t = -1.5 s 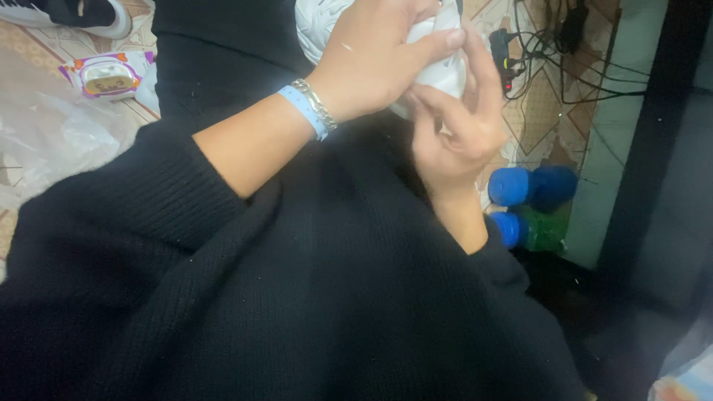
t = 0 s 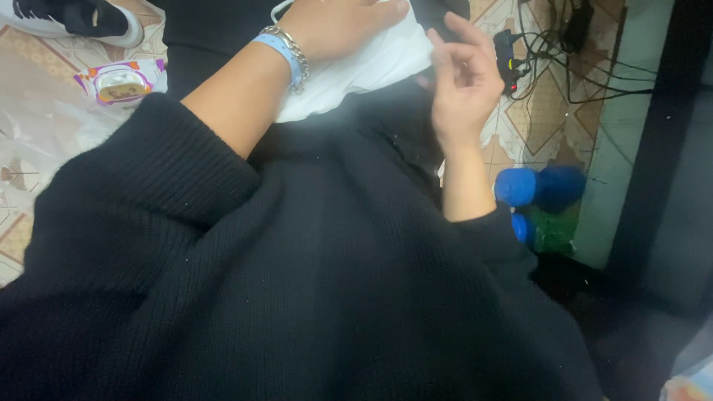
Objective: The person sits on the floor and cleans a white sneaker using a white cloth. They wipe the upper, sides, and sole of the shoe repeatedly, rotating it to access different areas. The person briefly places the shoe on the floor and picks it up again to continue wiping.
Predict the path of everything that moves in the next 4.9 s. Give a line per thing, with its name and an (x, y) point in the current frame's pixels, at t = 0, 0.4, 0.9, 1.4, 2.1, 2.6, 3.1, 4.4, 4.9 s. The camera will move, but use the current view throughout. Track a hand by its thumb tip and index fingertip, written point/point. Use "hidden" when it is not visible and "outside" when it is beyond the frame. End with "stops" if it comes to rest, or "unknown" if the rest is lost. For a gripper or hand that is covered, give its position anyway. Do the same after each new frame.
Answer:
white sneaker: (356, 61) (353, 62) (349, 64) (338, 70) (338, 57) (351, 79) (353, 84) (404, 91) (425, 82)
small white cloth wad: hidden hidden hidden (344, 93) (381, 66) (370, 110) (345, 111) hidden (383, 173)
left hand: (391, 7)/(375, 24) (389, 8)/(373, 26) (400, 5)/(387, 35) (373, 15)/(367, 39) (296, 167)/(279, 52) (317, 148)/(299, 81) (327, 153)/(302, 83) (395, 145)/(378, 82) (428, 170)/(374, 46)
right hand: (433, 44)/(430, 53) (372, 88)/(357, 94) (350, 87)/(353, 99) (346, 79)/(355, 90) (388, 71)/(384, 69) (371, 109)/(375, 111) (345, 107)/(350, 108) (386, 145)/(390, 154) (392, 169)/(396, 169)

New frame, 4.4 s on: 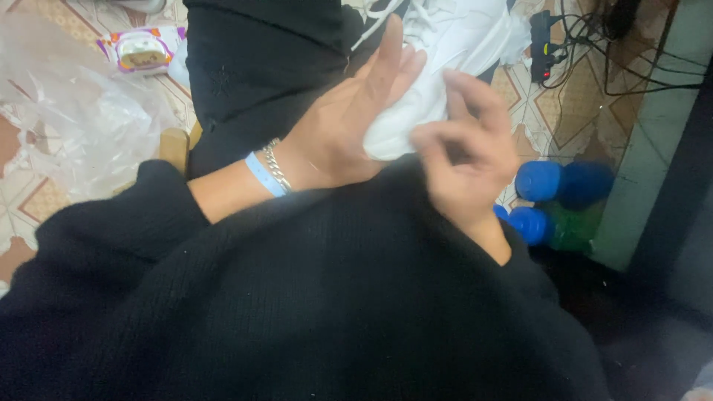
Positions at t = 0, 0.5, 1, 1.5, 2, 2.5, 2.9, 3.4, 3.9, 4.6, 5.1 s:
white sneaker: (440, 67) (469, 55) (457, 61) (464, 56) (482, 47) (492, 52) (496, 44) (503, 35) (504, 38) (497, 49) (490, 55)
small white cloth wad: hidden (412, 155) (451, 161) (479, 150) (509, 139) (540, 127) (561, 121) (588, 113) (615, 105) hidden hidden
left hand: (423, 127)/(413, 56) (460, 155)/(416, 10) (518, 156)/outside (521, 145)/outside (541, 118)/outside (553, 119)/outside (559, 119)/(642, 9) (560, 118)/(635, 49) (550, 134)/(620, 68) (524, 138)/(591, 96) (512, 135)/(583, 88)
right hand: (416, 126)/(419, 136) (421, 151)/(426, 152) (464, 153)/(468, 156) (503, 141)/(488, 160) (562, 117)/(540, 134) (568, 117)/(549, 128) (515, 129)/(505, 146) (592, 104)/(566, 118) (641, 101)/(629, 98) (618, 109)/(600, 118) (613, 121)/(594, 127)

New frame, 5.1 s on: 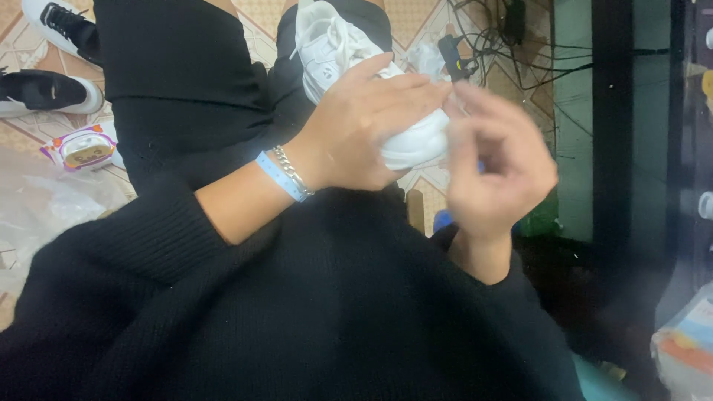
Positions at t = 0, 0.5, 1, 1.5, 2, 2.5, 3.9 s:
white sneaker: (368, 85) (354, 97) (341, 107) (336, 112) (329, 138) (324, 143) hidden
small white cloth wad: hidden hidden hidden hidden (401, 148) (397, 142) (366, 31)
left hand: (412, 144)/(444, 95) (410, 160)/(416, 123) (389, 176)/(394, 140) (377, 200)/(387, 147) (336, 144)/(338, 106) (358, 150)/(331, 123) unknown
right hand: (461, 115)/(451, 123) (410, 143)/(411, 151) (392, 155)/(391, 175) (394, 150)/(392, 158) (407, 144)/(402, 152) (406, 137)/(398, 144) (371, 29)/(374, 31)

